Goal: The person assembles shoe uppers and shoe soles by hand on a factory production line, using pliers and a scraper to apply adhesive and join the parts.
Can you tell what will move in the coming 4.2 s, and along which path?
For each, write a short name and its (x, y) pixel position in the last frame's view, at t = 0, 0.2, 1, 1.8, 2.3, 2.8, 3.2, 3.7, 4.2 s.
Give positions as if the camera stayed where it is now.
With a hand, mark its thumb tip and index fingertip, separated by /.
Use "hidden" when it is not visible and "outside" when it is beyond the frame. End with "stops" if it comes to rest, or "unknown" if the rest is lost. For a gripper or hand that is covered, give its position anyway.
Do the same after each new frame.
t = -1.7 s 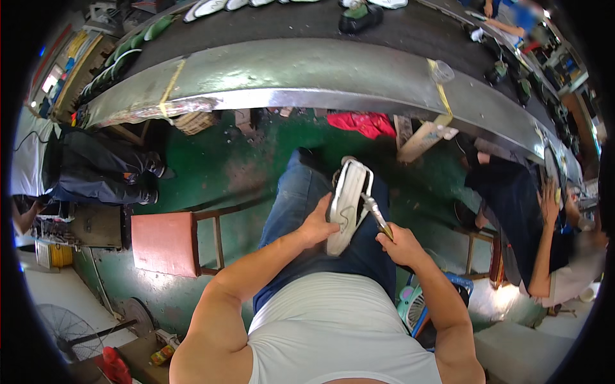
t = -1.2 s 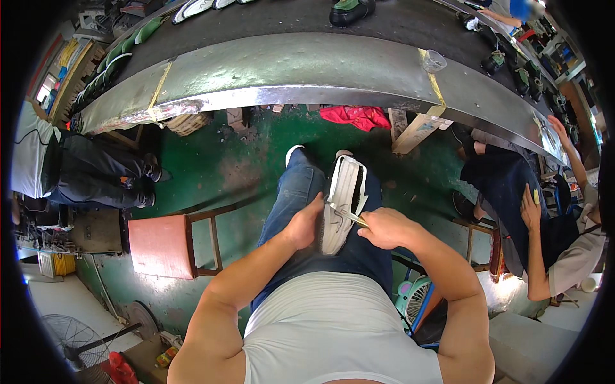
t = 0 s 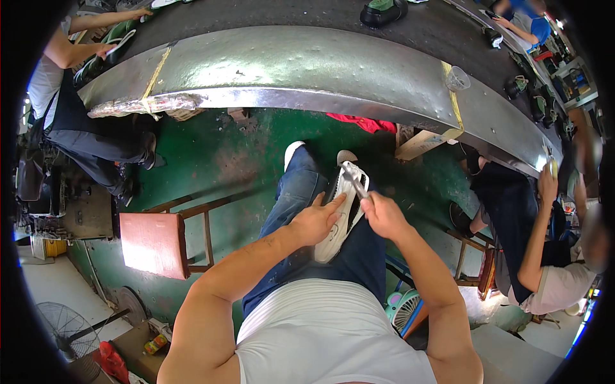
metal lasting pliers: (359, 188) (355, 197) (388, 221) (374, 234) (357, 226) (382, 225) (385, 220) (355, 248) (371, 261)
black shoe with white insole on green last: (340, 213) (341, 211) (356, 194) (353, 225) (340, 219) (346, 219) (342, 221) (344, 219) (351, 221)
left hand: (335, 216)/(341, 194) (328, 219)/(320, 197) (363, 197)/(361, 133) (347, 216)/(335, 220) (335, 199)/(342, 195) (354, 206)/(343, 190) (353, 210)/(338, 193) (356, 210)/(342, 196) (342, 231)/(331, 201)
right hand: (362, 199)/(368, 203) (360, 213)/(363, 218) (381, 238)/(377, 234) (381, 253)/(382, 232) (358, 243)/(363, 240) (382, 244)/(374, 243) (387, 240)/(390, 247) (368, 268)/(370, 254) (382, 267)/(377, 279)

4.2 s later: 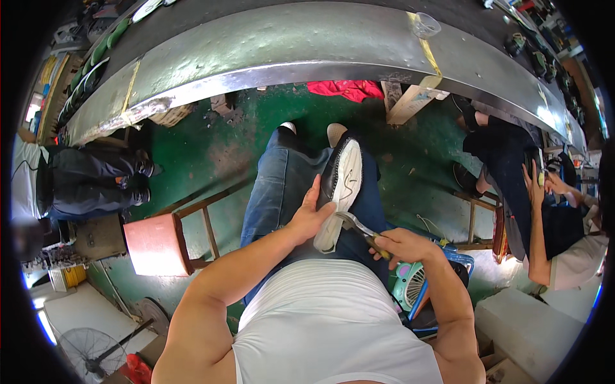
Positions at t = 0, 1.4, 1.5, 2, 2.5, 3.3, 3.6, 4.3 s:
metal lasting pliers: (364, 232) (379, 210) (378, 206) (375, 179) (376, 164) (373, 169) (366, 174) (368, 197)
black shoe with white insole on green last: (338, 192) (289, 151) (272, 76) outside outside stops
black shoe with white insole on green last: hidden outside outside outside outside outside (214, 5) (203, 53)
black shoe with white insole on green last: hidden outside outside outside outside outside (192, 15) (172, 50)
left hand: (331, 205)/(316, 175) (295, 114)/(288, 112) (282, 45)/(278, 44) outside outside outside (182, 40)/(173, 48) (251, 23)/(242, 17)
right hand: (375, 237)/(374, 250) (388, 218)/(374, 229) (388, 212)/(375, 223) (386, 182)/(371, 195) (384, 153)/(371, 169) (380, 160)/(370, 179) (376, 173)/(363, 192) (378, 201)/(364, 217)

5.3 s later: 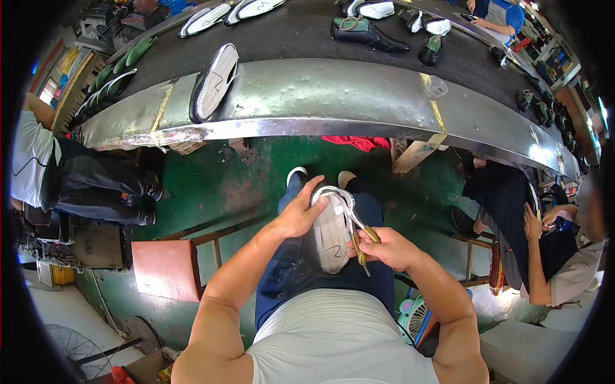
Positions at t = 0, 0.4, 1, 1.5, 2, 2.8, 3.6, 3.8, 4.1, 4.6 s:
metal lasting pliers: (357, 227) (354, 212) (352, 208) (356, 215) (341, 186) (367, 207) (358, 246) (353, 249) (360, 219) (367, 192)
black shoe with white insole on green last: (331, 230) (330, 223) (329, 222) (327, 222) (328, 224) (341, 228) (349, 227) (347, 222) stops
left hand: (327, 199)/(321, 177) (326, 198)/(319, 174) (320, 204)/(324, 173) (324, 187)/(323, 175) (326, 197)/(324, 175) (325, 240)/(329, 206) (328, 230)/(328, 221) (324, 218)/(324, 216) (332, 224)/(327, 209) (341, 226)/(343, 205)
right hand: (359, 244)/(350, 241) (357, 231)/(350, 230) (353, 221)/(356, 212) (364, 235)/(366, 235) (344, 211)/(355, 210) (361, 234)/(364, 221) (373, 261)/(374, 250) (363, 266)/(366, 257) (373, 235)/(374, 225) (368, 213)/(372, 214)

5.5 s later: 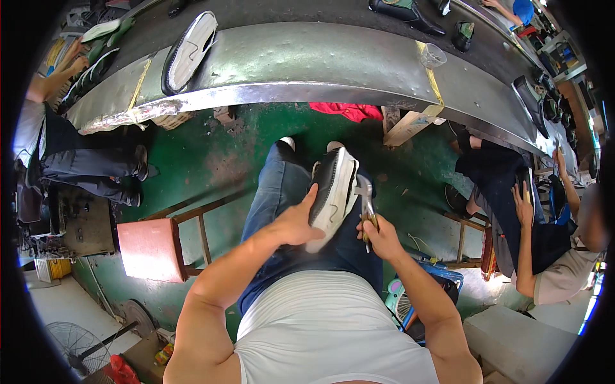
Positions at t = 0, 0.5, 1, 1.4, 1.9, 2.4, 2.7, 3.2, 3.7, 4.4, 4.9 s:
metal lasting pliers: (367, 208) (378, 210) (355, 218) (344, 211) (347, 204) (363, 186) (339, 193) (352, 233) (356, 243) (366, 206) (364, 201)
black shoe with white insole on green last: (332, 199) (332, 197) (338, 201) (331, 201) (330, 197) (334, 201) (333, 201) (330, 201) (337, 205) (324, 202) outside
left hand: (320, 234)/(311, 185) (351, 178)/(354, 127) (324, 209)/(318, 196) (312, 193)/(321, 185) (323, 196)/(313, 177) (328, 201)/(333, 177) (327, 200)/(306, 174) (333, 204)/(322, 183) (327, 230)/(315, 199) (310, 227)/(305, 198) outside
right hand: (362, 224)/(359, 226) (370, 231)/(368, 228) (366, 240)/(364, 214) (357, 229)/(362, 224) (355, 223)/(356, 217) (364, 200)/(360, 207) (349, 205)/(355, 210) (364, 250)/(363, 238) (368, 259)/(367, 254) (365, 220)/(361, 225) (369, 210)/(359, 218)

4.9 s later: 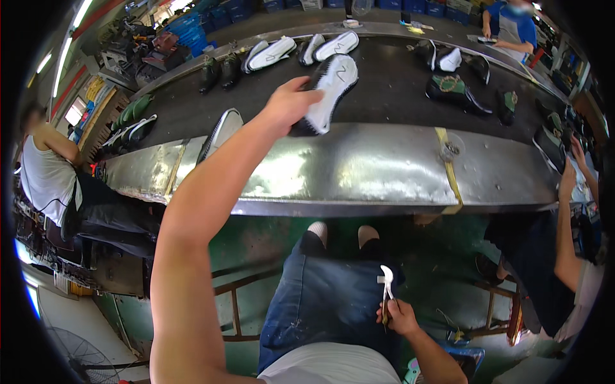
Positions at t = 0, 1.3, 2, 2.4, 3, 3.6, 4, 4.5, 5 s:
metal lasting pliers: (386, 292) (385, 297) (348, 268) (364, 305) (348, 290) (340, 273) (348, 278) (389, 296) (368, 310)
black shoe with white insole on green last: (325, 94) (335, 102) stops
black shoe with white insole on green last: (220, 134) (331, 291) (345, 304) (332, 297) (333, 297) (334, 295) (331, 296) (351, 293) (363, 294)
left hand: (322, 100)/(310, 81) (329, 276)/(328, 244) (343, 291)/(347, 266) (322, 280)/(324, 259) (320, 278)/(321, 258) (319, 273)/(318, 255) (314, 297)/(308, 279) (334, 312)/(339, 278) (347, 314)/(346, 285)
right hand: (390, 301)/(381, 307) (367, 321)/(379, 309) (361, 287)/(362, 272) (364, 322)/(363, 316) (349, 305)/(353, 294) (337, 301)/(344, 295) (336, 303)/(354, 289) (377, 312)/(380, 308) (377, 325)/(382, 309)

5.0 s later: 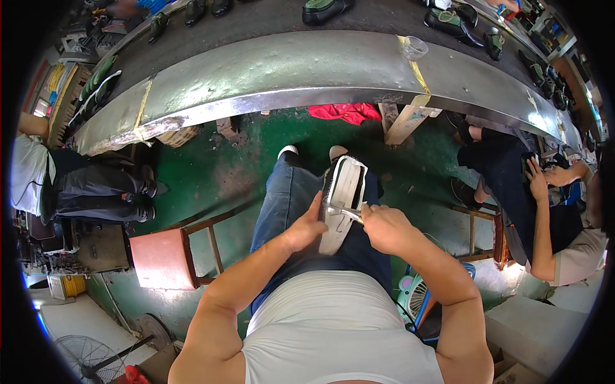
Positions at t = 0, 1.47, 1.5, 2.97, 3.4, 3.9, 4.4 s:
metal lasting pliers: (349, 213) (337, 200) (337, 199) (356, 213) (344, 211) (364, 213) (354, 193)
black shoe with white insole on green last: (341, 204) (328, 202) (328, 203) (339, 206) (331, 204) (335, 206) (334, 208)
left hand: (328, 220)/(322, 192) (318, 214)/(303, 193) (319, 216)/(303, 193) (333, 201)/(326, 205) (321, 187)/(325, 182) (340, 192)/(328, 182) (341, 201)/(323, 184)
right hand: (362, 230)/(364, 212) (346, 211)/(353, 215) (347, 211)/(351, 217) (364, 235)/(368, 235) (347, 230)/(352, 229) (368, 224)/(363, 231) (361, 207)/(368, 214)

